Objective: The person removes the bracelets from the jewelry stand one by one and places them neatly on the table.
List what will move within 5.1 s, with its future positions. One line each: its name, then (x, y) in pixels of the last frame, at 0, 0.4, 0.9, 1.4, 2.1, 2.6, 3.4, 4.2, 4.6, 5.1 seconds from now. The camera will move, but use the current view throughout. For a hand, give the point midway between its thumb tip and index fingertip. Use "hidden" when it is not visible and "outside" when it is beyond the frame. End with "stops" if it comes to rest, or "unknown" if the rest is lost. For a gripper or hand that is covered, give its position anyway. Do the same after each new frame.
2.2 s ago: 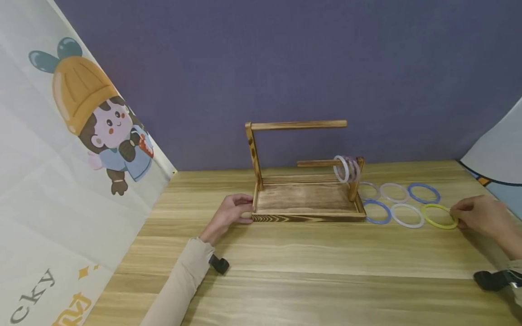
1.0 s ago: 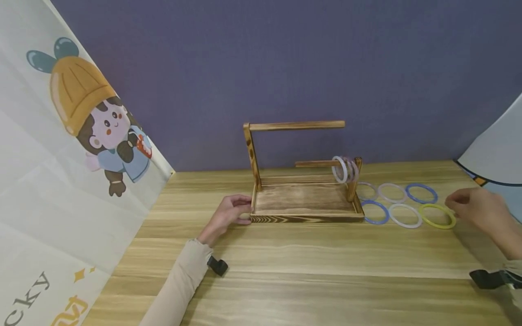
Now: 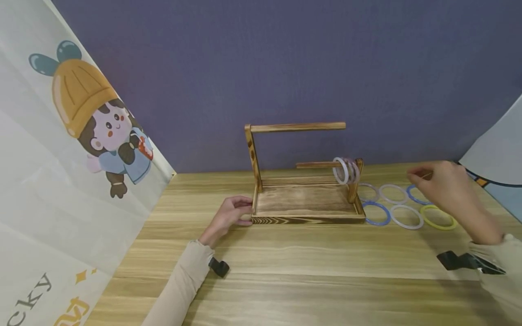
white bracelet: (340, 171) (340, 171) (340, 171) (339, 162) (338, 166) (330, 165) (315, 164) (299, 167) (309, 170) (340, 181)
right hand: (413, 175) (386, 167) (351, 156) (350, 158) (341, 171) (338, 168) (322, 169) (307, 172) (320, 175) (355, 184)

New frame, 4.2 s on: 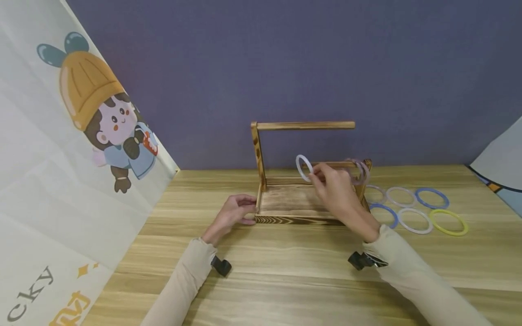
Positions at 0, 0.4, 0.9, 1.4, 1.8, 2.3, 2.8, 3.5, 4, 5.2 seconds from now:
white bracelet: (305, 168) (315, 172) (348, 185) (383, 199) (388, 222) (394, 237) stops
right hand: (313, 174) (327, 177) (364, 188) (400, 195) (402, 212) (403, 229) (401, 235) (401, 234) (401, 232) (365, 168)

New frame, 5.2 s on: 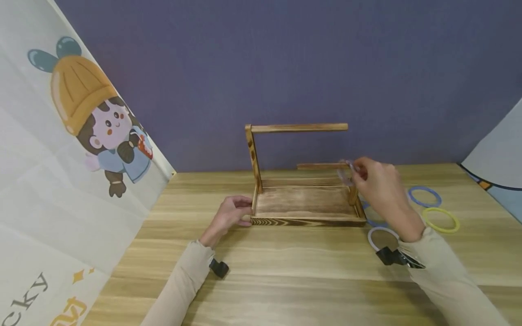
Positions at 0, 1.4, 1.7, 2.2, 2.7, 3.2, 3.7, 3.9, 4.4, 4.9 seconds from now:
translucent purple bracelet: (347, 172) (345, 170) (340, 170) (334, 166) (320, 163) (308, 162) (298, 163) (299, 165) (314, 167) (339, 174)
right hand: (358, 169) (350, 175) (346, 175) (339, 169) (326, 166) (314, 167) (304, 167) (306, 167) (325, 168) (353, 174)

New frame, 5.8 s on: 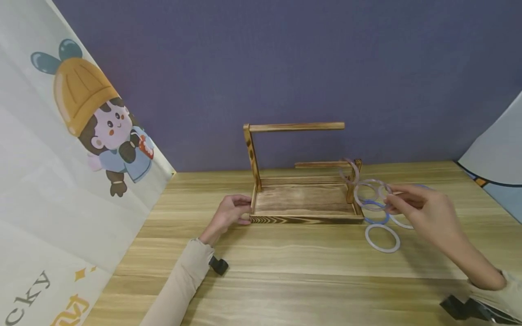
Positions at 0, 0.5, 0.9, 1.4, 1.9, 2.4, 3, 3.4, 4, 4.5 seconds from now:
translucent purple bracelet: (373, 195) (395, 207) (419, 234) (422, 242) (417, 242) (414, 241) (410, 235) stops
right hand: (391, 195) (417, 213) (437, 227) (437, 238) (430, 238) (428, 234) (421, 212) (400, 189) (365, 166) (358, 172)

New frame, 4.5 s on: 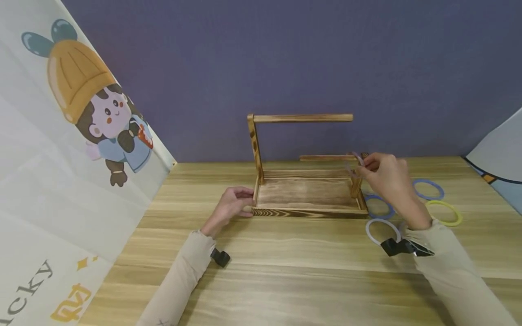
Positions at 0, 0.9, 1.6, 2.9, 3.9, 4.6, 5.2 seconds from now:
translucent purple bracelet: (356, 165) (347, 164) (342, 162) (305, 153) (307, 162) (356, 177) (408, 197)
right hand: (365, 167) (354, 168) (348, 165) (310, 156) (317, 161) (373, 171) (430, 193)

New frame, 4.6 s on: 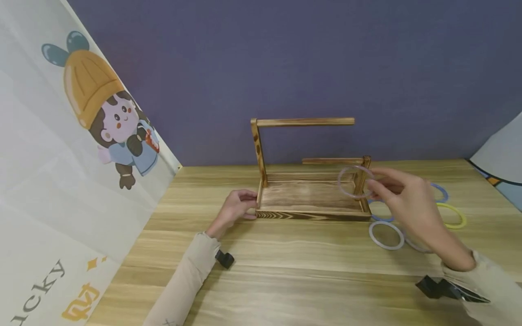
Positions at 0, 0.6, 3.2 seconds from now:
translucent purple bracelet: (356, 182) (409, 202) hidden
right hand: (372, 177) (428, 199) unknown

